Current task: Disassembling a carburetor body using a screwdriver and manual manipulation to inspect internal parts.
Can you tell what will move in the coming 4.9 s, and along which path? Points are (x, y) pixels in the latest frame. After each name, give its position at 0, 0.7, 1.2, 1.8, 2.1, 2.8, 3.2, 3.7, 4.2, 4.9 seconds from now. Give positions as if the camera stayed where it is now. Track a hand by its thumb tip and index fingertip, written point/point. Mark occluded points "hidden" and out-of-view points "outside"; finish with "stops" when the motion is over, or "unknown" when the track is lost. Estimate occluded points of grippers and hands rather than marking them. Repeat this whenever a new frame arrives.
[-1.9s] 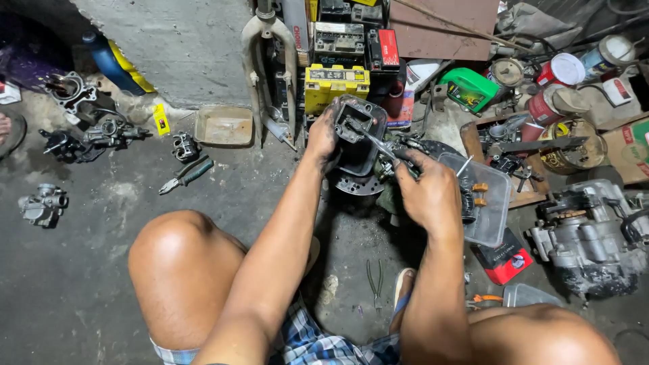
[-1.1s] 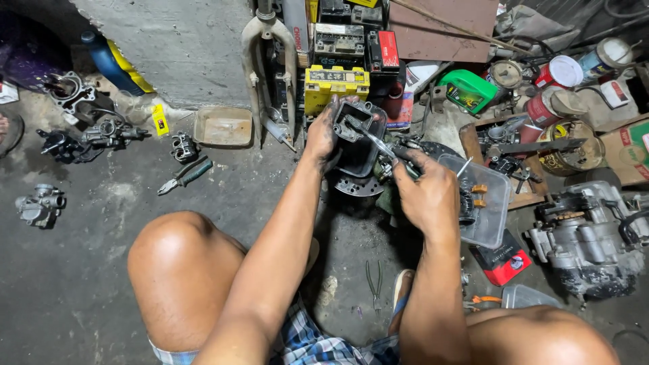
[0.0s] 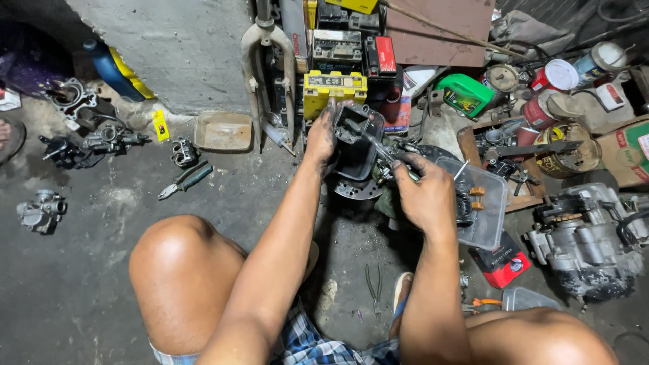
green-handled cleaning brush: (385, 154) (382, 150) (384, 153) (385, 155) (381, 151) (380, 153) (382, 151) (382, 149) (383, 153) (377, 168)
left hand: (332, 123)/(340, 111) (338, 119)/(333, 115) (333, 120)/(337, 118) (329, 110)/(340, 118) (330, 106)/(337, 109) (334, 98)/(355, 99) (336, 98)/(357, 95) (331, 93)/(352, 90) (344, 100)/(349, 92) (334, 102)/(339, 103)
right hand: (399, 169)/(401, 163) (396, 167)/(395, 156) (399, 165)/(400, 160) (402, 166)/(401, 162) (396, 166)/(400, 160) (392, 170)/(397, 164) (394, 167)/(396, 163) (396, 166)/(400, 163) (396, 166)/(399, 163) (386, 176)/(393, 172)

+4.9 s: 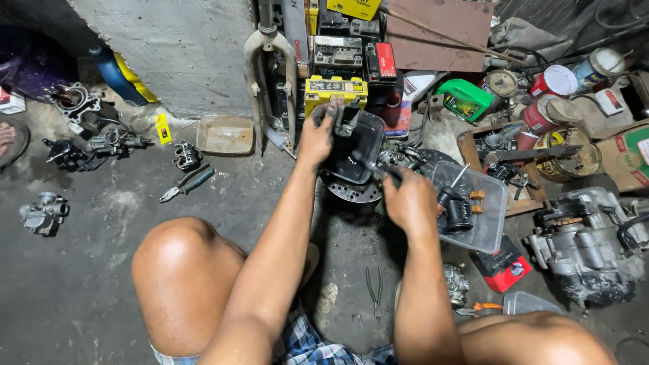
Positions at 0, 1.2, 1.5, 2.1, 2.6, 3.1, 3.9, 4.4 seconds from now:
green-handled cleaning brush: (377, 170) (390, 155) (384, 156) (391, 158) (394, 167) (384, 145) stops
left hand: (334, 105)/(339, 106) (338, 103)/(346, 97) (329, 99)/(342, 95) (329, 100)/(339, 95) (317, 102)/(335, 104) (338, 103)/(346, 96) (342, 111)/(342, 114) (338, 109)/(340, 103)
right hand: (386, 178)/(393, 175) (405, 170)/(405, 163) (399, 174)/(401, 165) (406, 172)/(406, 164) (398, 179)/(405, 170) (402, 163)/(399, 159) (395, 163)/(397, 161) (397, 166)/(399, 167)

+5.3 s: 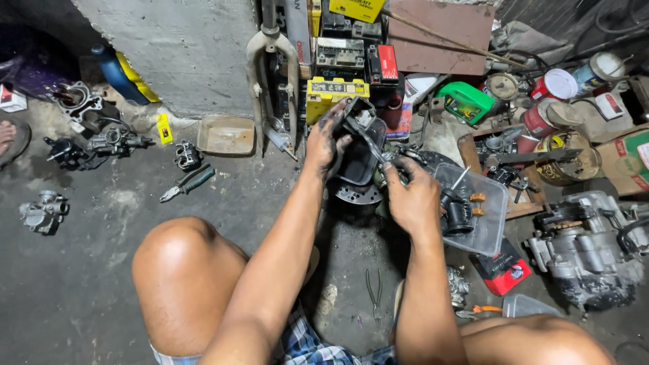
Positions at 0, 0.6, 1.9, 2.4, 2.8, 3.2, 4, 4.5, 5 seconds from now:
metal carburetor float bowl: (358, 117) (357, 117) (351, 129) (351, 129) (352, 128) (351, 127) (354, 129) (353, 119) (356, 127)
green-handled cleaning brush: (377, 153) (382, 149) (385, 149) (385, 147) (386, 148) (393, 142) (387, 149) (392, 152) (398, 155)
left hand: (358, 134)/(350, 113) (337, 108)/(344, 109) (339, 116)/(349, 129) (337, 115)/(348, 129) (335, 118)/(344, 129) (331, 116)/(342, 128) (349, 116)/(353, 125) (359, 128)/(350, 111) (357, 119)/(350, 109)
right hand: (391, 169)/(392, 168) (396, 164)/(393, 161) (396, 166)/(395, 155) (396, 166)/(397, 155) (398, 163)/(396, 152) (405, 160)/(403, 150) (400, 162)/(397, 155) (402, 164)/(398, 161) (405, 164)/(404, 164)

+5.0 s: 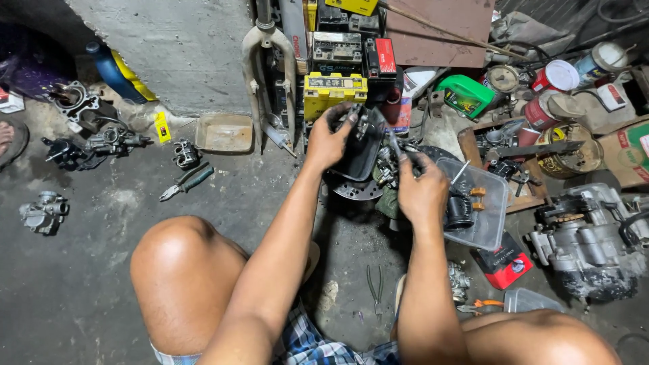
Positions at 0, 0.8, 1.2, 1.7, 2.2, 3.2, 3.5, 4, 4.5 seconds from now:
metal carburetor float bowl: (355, 123) (351, 119) (350, 125) (350, 122) (348, 130) (347, 121) (349, 119) (351, 113) (347, 106)
green-handled cleaning brush: (398, 151) (395, 146) (389, 149) (388, 145) (383, 156) (387, 148) (383, 156) (399, 146) (395, 150)
left hand: (356, 115)/(349, 105) (350, 112)/(343, 103) (341, 109)/(340, 109) (343, 107)/(340, 103) (352, 114)/(346, 110) (346, 106)/(343, 96) (352, 111)/(350, 94) (351, 113)/(351, 92) (341, 106)/(337, 86)
right hand: (405, 161)/(405, 160) (402, 159)/(407, 154) (398, 163)/(400, 154) (396, 162)/(399, 153) (390, 165)/(393, 156) (397, 163)/(398, 155) (393, 168)/(398, 164) (409, 159)/(409, 154) (410, 165)/(410, 156)

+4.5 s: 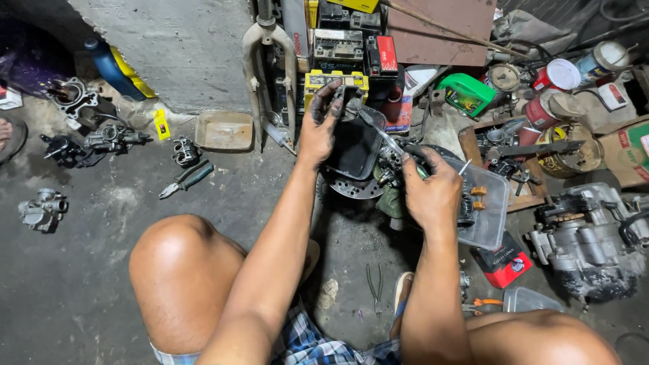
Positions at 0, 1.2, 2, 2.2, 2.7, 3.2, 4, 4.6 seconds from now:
metal carburetor float bowl: (348, 103) (356, 107) (357, 117) (349, 111) (353, 118) (359, 125) (358, 128) (357, 118)
green-handled cleaning brush: (396, 148) (397, 152) (392, 158) (385, 169) (403, 148) (396, 151) (396, 153) (409, 149)
left hand: (342, 104)/(338, 83) (356, 113)/(355, 90) (365, 122)/(360, 102) (354, 114)/(349, 95) (345, 102)/(350, 95) (353, 107)/(360, 100) (351, 103)/(368, 101) (346, 98)/(353, 93)
right hand: (411, 163)/(412, 154) (409, 165)/(412, 160) (403, 167)/(407, 162) (388, 178)/(393, 172) (415, 156)/(417, 150) (407, 160)/(411, 157) (407, 161)/(410, 159) (420, 156)/(420, 159)

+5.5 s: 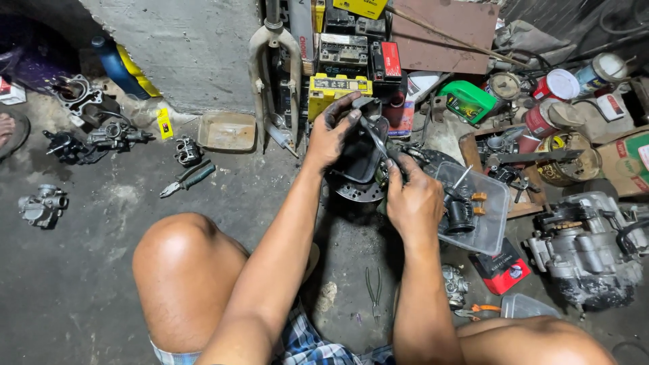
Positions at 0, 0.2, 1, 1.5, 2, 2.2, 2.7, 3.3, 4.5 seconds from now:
metal carburetor float bowl: (364, 109) (363, 115) (358, 124) (354, 125) (353, 128) (354, 127) (357, 122) (358, 115) (360, 123)
green-handled cleaning brush: (382, 150) (388, 153) (383, 159) (395, 155) (399, 152) (399, 156) (384, 177) (425, 161) (408, 148)
left hand: (360, 114)/(357, 94) (364, 118)/(360, 98) (355, 116)/(349, 107) (357, 113)/(349, 107) (357, 112)/(350, 112) (355, 114)/(350, 113) (365, 138)/(355, 109) (369, 134)/(352, 101) (363, 120)/(364, 108)
right hand: (394, 166)/(399, 161) (398, 166)/(404, 162) (393, 170)/(395, 163) (408, 167)/(410, 164) (411, 164)/(413, 160) (410, 166)/(413, 164) (392, 185)/(399, 178) (431, 170)/(436, 167) (421, 161)/(425, 158)

